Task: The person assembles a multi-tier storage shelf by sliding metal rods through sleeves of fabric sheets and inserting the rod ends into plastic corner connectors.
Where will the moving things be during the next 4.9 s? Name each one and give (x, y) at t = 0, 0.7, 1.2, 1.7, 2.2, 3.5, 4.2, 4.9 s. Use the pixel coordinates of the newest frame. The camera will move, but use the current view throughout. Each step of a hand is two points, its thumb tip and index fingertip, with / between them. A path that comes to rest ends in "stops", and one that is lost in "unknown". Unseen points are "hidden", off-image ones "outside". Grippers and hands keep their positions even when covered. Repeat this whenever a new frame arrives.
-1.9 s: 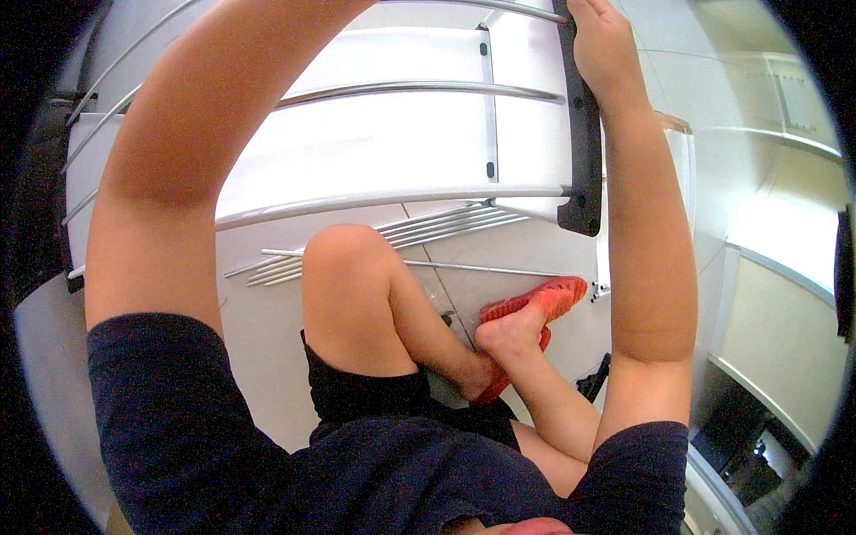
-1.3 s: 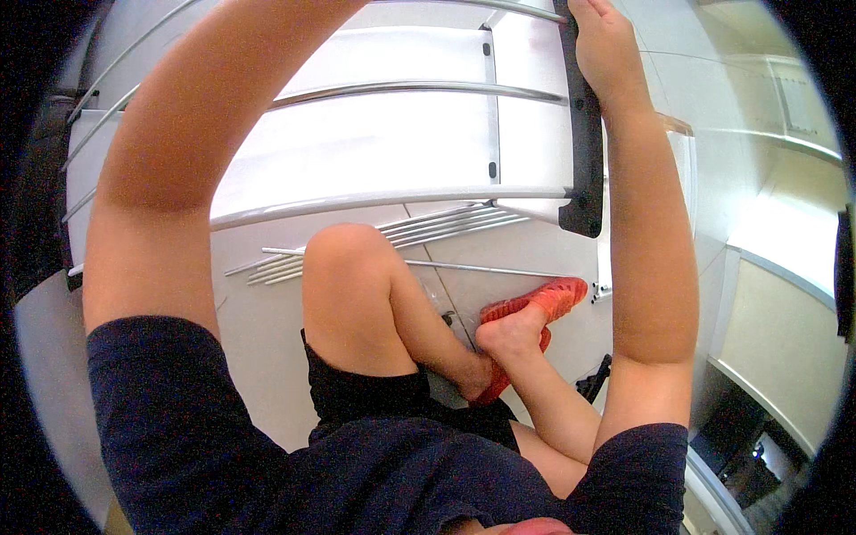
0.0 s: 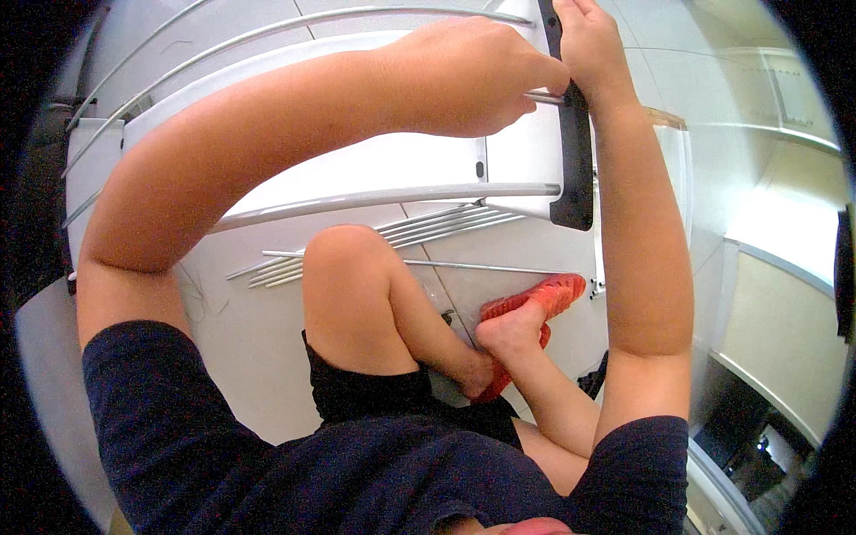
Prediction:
left hand: (527, 101)/(544, 93) (531, 104)/(549, 97) (533, 29)/(522, 20) (505, 16)/(535, 14) (512, 18)/(531, 13) outside outside (528, 104)/(538, 89)

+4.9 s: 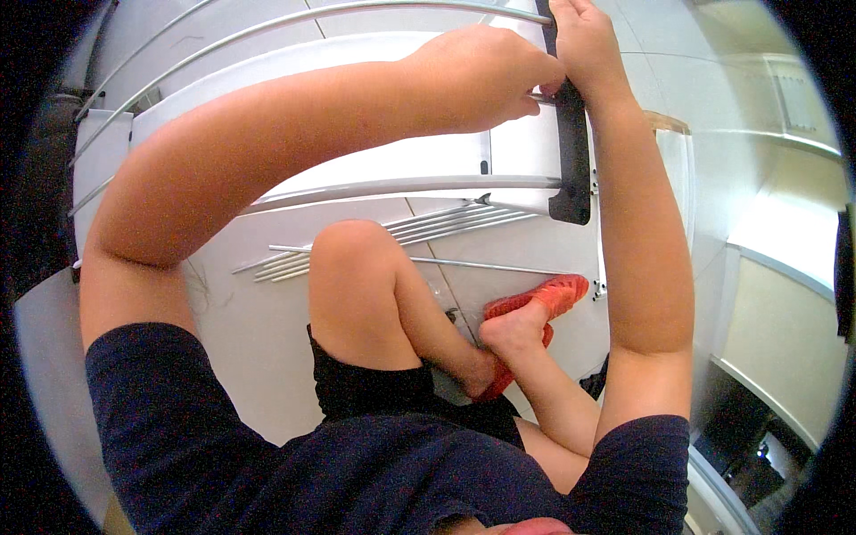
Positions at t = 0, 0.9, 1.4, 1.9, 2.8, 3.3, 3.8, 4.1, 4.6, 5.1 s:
metal rod shelf with white fabric and black end connectors: (348, 110) (351, 108) (353, 108) (355, 101) (329, 102) (286, 117) (276, 126) (269, 128) (283, 125) (272, 133)
left hand: (529, 103)/(538, 88) (535, 101)/(537, 89) (535, 102)/(541, 90) (537, 104)/(534, 89) (443, 87)/(448, 63) (378, 287)/(381, 277) (391, 261)/(395, 250) (511, 71)/(510, 51) (536, 58)/(532, 57) (536, 57)/(527, 55)
right hand: outside outside outside outside (567, 27)/(555, 26) (556, 74)/(548, 81) (569, 99)/(550, 99) (562, 92)/(556, 85) (559, 100)/(577, 60) (555, 100)/(571, 61)

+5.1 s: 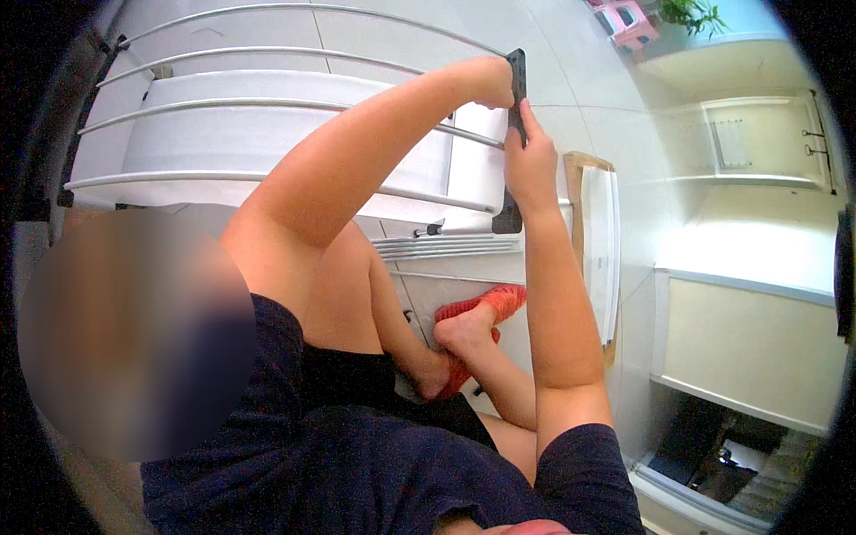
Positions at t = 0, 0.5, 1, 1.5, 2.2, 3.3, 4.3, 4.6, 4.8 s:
metal rod shelf with white fabric and black end connectors: (294, 126) (307, 125) stops
left hand: (504, 105)/(497, 104) (510, 108)/(500, 106) (518, 101)/(507, 96) (517, 103)/(507, 96) (501, 54)/(500, 55) (527, 61)/(528, 52) (480, 216)/(489, 204) (472, 209)/(487, 203) (470, 213)/(489, 207)
right hand: (517, 132)/(530, 108) (520, 133)/(531, 106) (517, 135)/(531, 110) (517, 133)/(530, 109) (516, 132)/(530, 109) (522, 128)/(528, 113) (522, 151)/(519, 128) (510, 161)/(521, 140) (504, 171)/(513, 145)

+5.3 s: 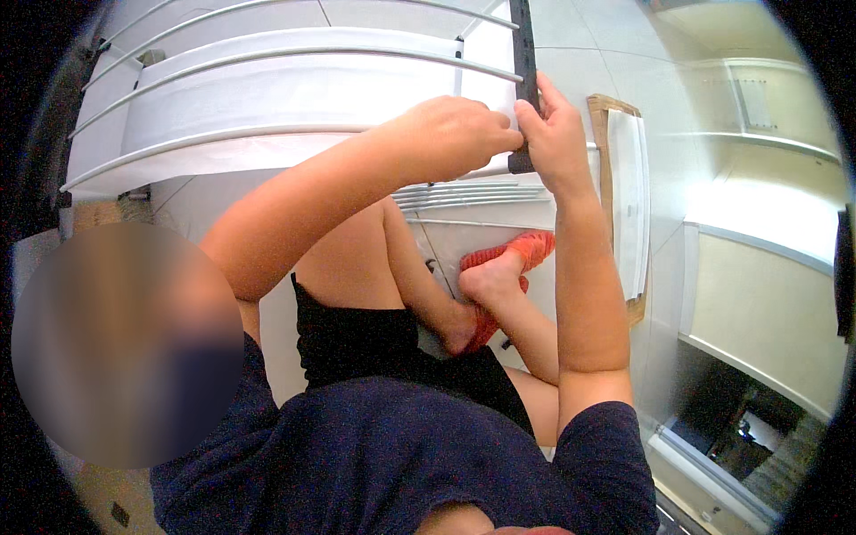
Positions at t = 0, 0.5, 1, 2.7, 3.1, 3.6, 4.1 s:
metal rod shelf with white fabric and black end connectors: (294, 80) (294, 82) (294, 82) (307, 78) stops
left hand: (479, 149)/(499, 145) (488, 148)/(496, 141) (490, 144)/(496, 139) (500, 144)/(520, 130) (497, 146)/(525, 134) (509, 142)/(505, 139) (505, 142)/(505, 142)
right hand: (523, 104)/(521, 83) (523, 99)/(522, 77) (536, 93)/(528, 74) stops

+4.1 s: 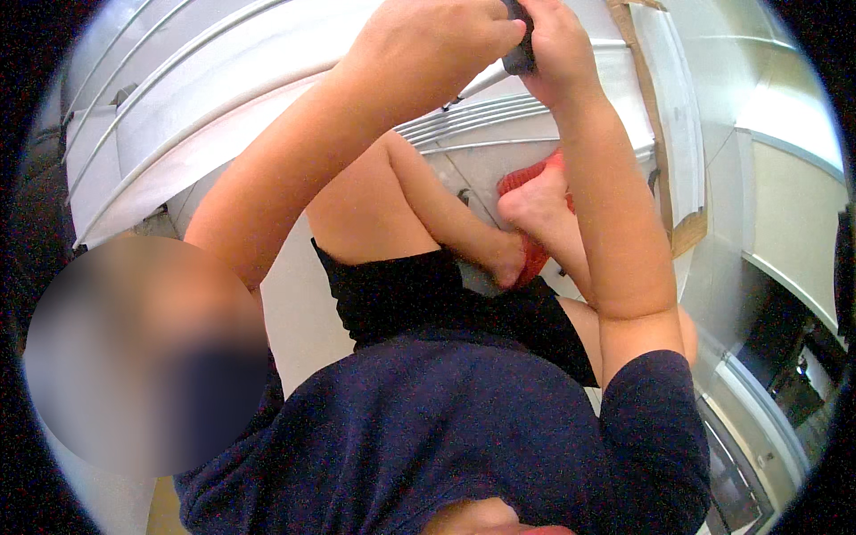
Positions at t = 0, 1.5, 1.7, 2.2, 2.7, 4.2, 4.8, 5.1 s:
metal rod shelf with white fabric and black end connectors: (265, 43) (280, 41) (275, 59) (276, 34) (292, 45) (294, 36) (286, 33) (296, 45)
right hand: outside (650, 12)/outside (611, 8)/outside outside (673, 21)/(634, 1) outside outside outside

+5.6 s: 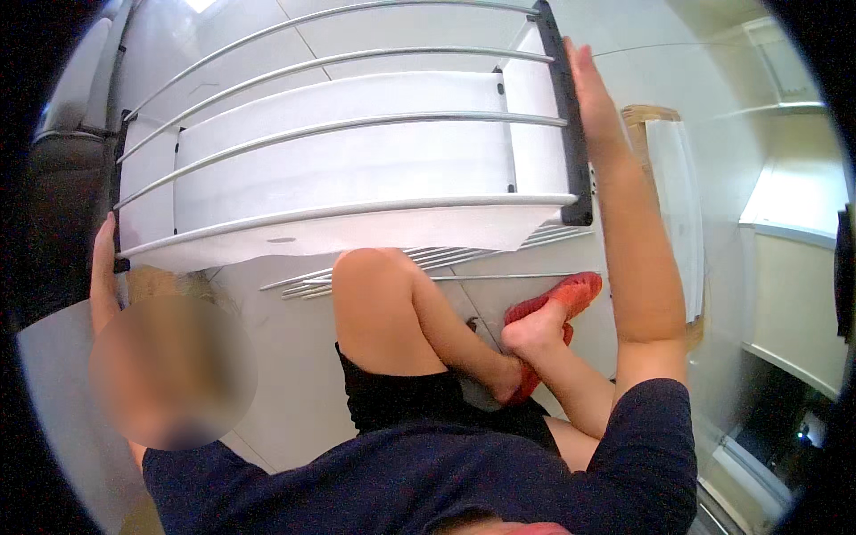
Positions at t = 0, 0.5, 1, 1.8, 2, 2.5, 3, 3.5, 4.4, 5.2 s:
metal rod shelf with white fabric and black end connectors: (348, 142) (333, 130) (338, 131) (336, 127) (324, 121) (327, 125) (326, 124) (326, 124) (326, 124) (339, 128)
left hand: (103, 214)/(114, 217) (87, 178)/(106, 179) (89, 177)/(103, 172) (88, 250)/(102, 234) (89, 257)/(104, 237) (90, 243)/(104, 232) (64, 212)/(76, 201) unknown
right hand: (593, 48)/(553, 42) outside/(532, 4) (617, 2)/(593, 4) (694, 142)/(662, 124) (626, 99)/(580, 86) (631, 86)/(582, 79) (678, 39)/(656, 40) outside unknown

